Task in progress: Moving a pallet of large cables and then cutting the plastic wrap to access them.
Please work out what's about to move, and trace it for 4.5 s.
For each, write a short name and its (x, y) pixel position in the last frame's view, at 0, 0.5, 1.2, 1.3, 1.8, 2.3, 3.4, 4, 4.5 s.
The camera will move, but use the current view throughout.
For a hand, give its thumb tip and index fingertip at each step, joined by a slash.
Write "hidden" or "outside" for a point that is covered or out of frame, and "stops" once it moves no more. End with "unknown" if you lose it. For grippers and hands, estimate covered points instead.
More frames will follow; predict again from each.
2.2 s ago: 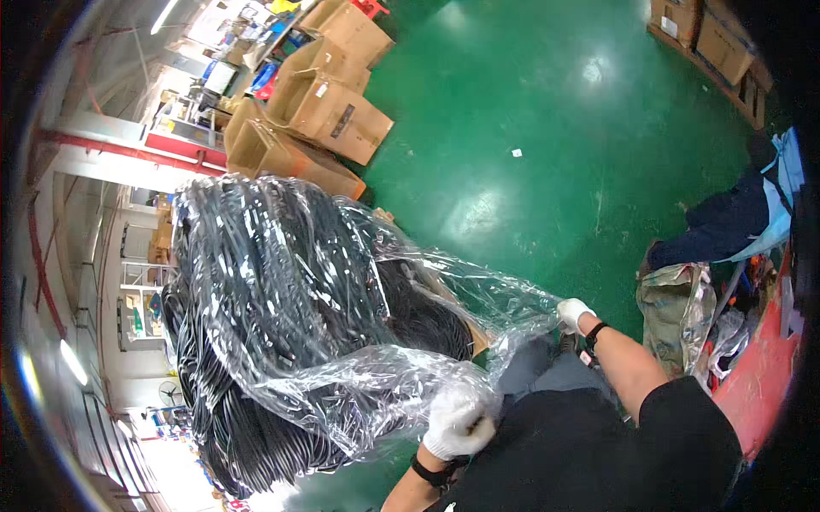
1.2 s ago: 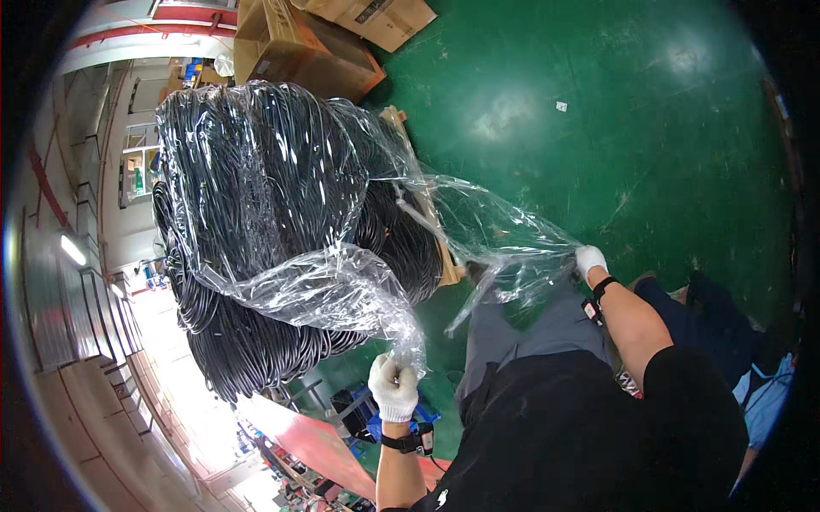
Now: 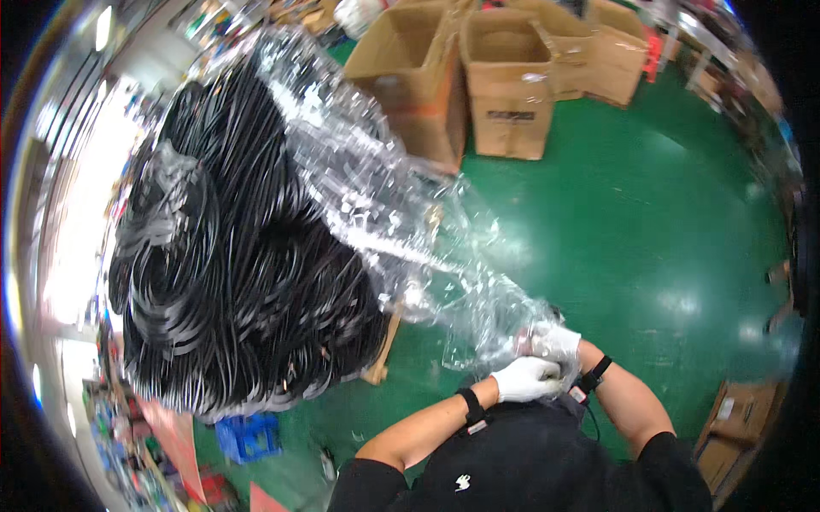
clear plastic wrap: (404, 224) (468, 202) (414, 257) (407, 282) (450, 279) (445, 269) (448, 282) (443, 278) (457, 269)
small red cutter: (521, 343) (504, 325) (480, 300) (439, 335) (388, 290) hidden hidden (393, 286) hidden
left hand: (554, 386)/(553, 383) (454, 366)/(453, 368) (487, 299)/(489, 288) (491, 311)/(488, 308) (495, 307)/(490, 305) stops
right hand: (524, 355)/(512, 346) (585, 227)/(580, 221) (482, 306)/(482, 290) (441, 343)/(447, 332) (383, 293)/(390, 288) (391, 275)/(392, 268) (387, 291)/(388, 279) (394, 289)/(390, 286) (399, 277)/(406, 274)

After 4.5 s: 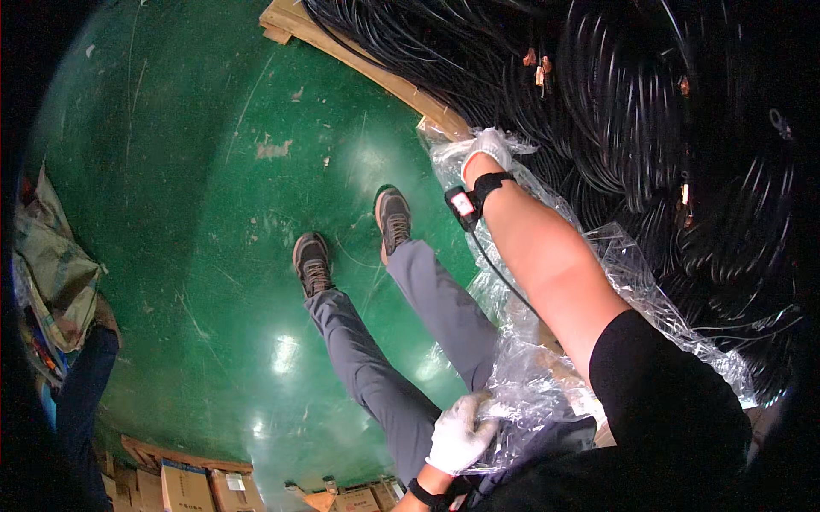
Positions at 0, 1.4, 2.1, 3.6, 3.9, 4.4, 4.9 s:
clear plastic wrap: (538, 339) (543, 327) (530, 326) (642, 363) (651, 343) (655, 310) (688, 302)
small red cutter: hidden hidden (445, 138) hidden hidden (605, 345) (668, 304)
left hand: (493, 418)/(487, 395) (493, 416)/(489, 394) (490, 418)/(485, 396) (528, 443)/(536, 432) (555, 388)/(556, 369) (617, 386)/(616, 369) (646, 389)/(651, 376)
right hand: (485, 133)/(480, 141) (457, 153)/(468, 149) (442, 131)/(440, 147) (586, 395)/(582, 388) (609, 396)/(612, 386) (610, 351)/(606, 331) (644, 348)/(639, 338)

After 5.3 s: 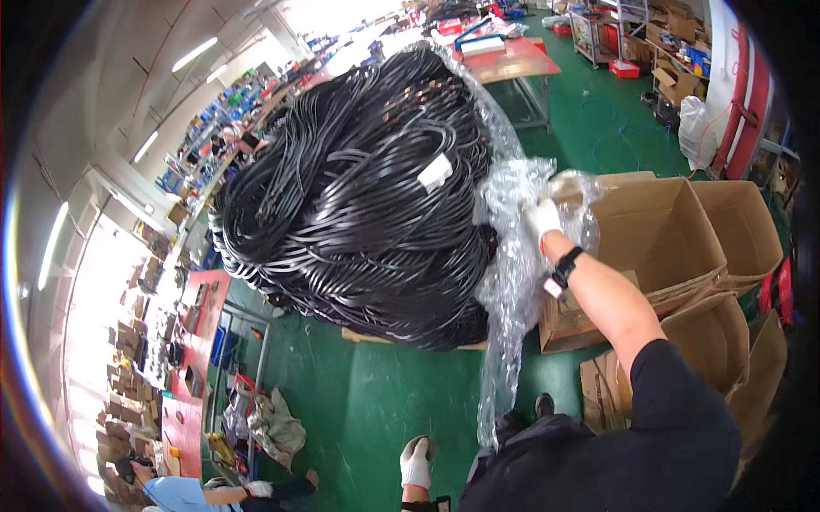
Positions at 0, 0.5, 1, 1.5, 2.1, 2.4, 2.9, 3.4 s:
clear plastic wrap: (515, 237) (517, 187) (562, 244) (566, 251) (557, 257) (546, 234) (519, 124) (539, 98)
small red cutter: (544, 222) (527, 122) hidden hidden hidden hidden hidden hidden
left hand: (424, 439)/(427, 436) (404, 469)/(407, 470) (438, 426)/(438, 427) (440, 442)/(439, 442) (457, 453)/(457, 453) (453, 460)/(453, 462) (444, 450)/(445, 454) (437, 433)/(439, 440)
right hand: (524, 202)/(534, 198) (525, 115)/(530, 114) (559, 144)/(560, 146) (567, 157)/(566, 147) (547, 172)/(552, 168) (534, 155)/(539, 152) (523, 51)/(529, 49) (567, 18)/(565, 10)

